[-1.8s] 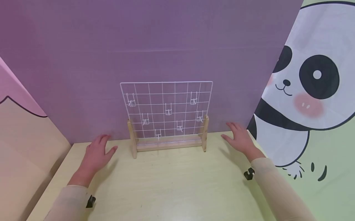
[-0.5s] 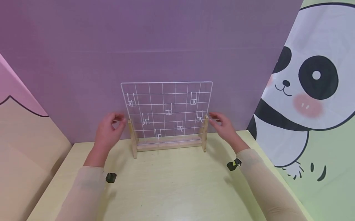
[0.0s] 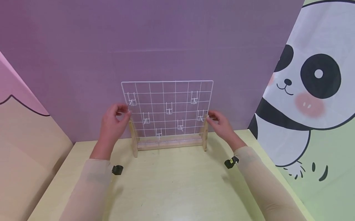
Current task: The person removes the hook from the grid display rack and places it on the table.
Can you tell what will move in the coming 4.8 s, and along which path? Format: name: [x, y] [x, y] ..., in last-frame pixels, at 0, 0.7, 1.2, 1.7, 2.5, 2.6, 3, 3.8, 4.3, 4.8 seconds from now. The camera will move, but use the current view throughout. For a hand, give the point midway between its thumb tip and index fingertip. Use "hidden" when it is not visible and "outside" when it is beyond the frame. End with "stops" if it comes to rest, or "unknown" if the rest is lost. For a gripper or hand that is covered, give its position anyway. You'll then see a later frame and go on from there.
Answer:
white wire hook: [132, 101] [132, 101] [133, 101] [133, 100] [129, 104] [129, 106] [129, 120] [137, 136] [140, 139] [142, 143]
left hand: [126, 110] [128, 105] [128, 105] [127, 101] [122, 105] [121, 107] [121, 121] [130, 137] [133, 141] [135, 145]

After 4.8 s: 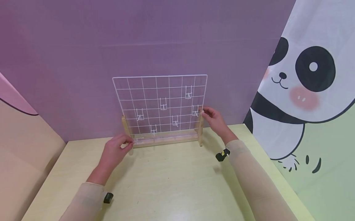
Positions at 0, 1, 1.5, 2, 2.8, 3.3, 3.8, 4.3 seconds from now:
white wire hook: [136, 141] [140, 147] stops
left hand: [130, 143] [133, 149] [133, 150] [134, 151] [135, 155] [134, 154] [134, 149] [133, 135]

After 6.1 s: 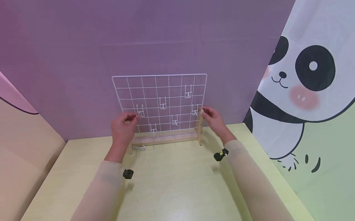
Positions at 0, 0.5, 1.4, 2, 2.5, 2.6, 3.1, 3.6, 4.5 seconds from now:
white wire hook: [140, 113] [140, 111] [137, 115] [139, 123] [140, 129] [140, 129] [141, 135] [144, 139] [150, 142]
left hand: [135, 116] [132, 114] [130, 118] [132, 126] [133, 132] [133, 132] [134, 136] [137, 140] [143, 143]

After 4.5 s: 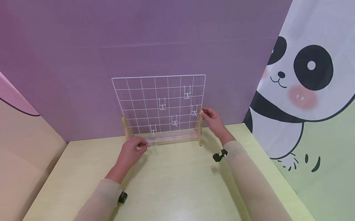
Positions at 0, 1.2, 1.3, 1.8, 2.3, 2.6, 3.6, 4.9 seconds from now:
left hand: [143, 144] [145, 147] [146, 147] [147, 149] [148, 151] [148, 152] [149, 152] [148, 138]

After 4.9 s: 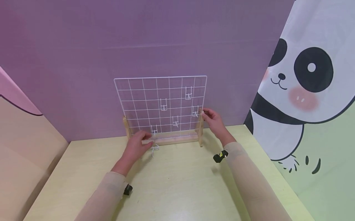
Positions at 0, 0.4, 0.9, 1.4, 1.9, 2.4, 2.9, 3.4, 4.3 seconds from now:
white wire hook: [155, 131] [155, 131] [154, 131] [154, 131] [154, 129] [154, 128] [157, 128] [160, 128] [164, 129]
left hand: [149, 139] [151, 137] [152, 136] [151, 135] [151, 132] [149, 131] [149, 130] [152, 130] [156, 131]

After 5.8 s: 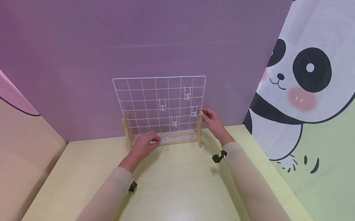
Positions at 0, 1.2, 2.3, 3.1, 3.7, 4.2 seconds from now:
left hand: [156, 141] [157, 146] [157, 148] [158, 151] stops

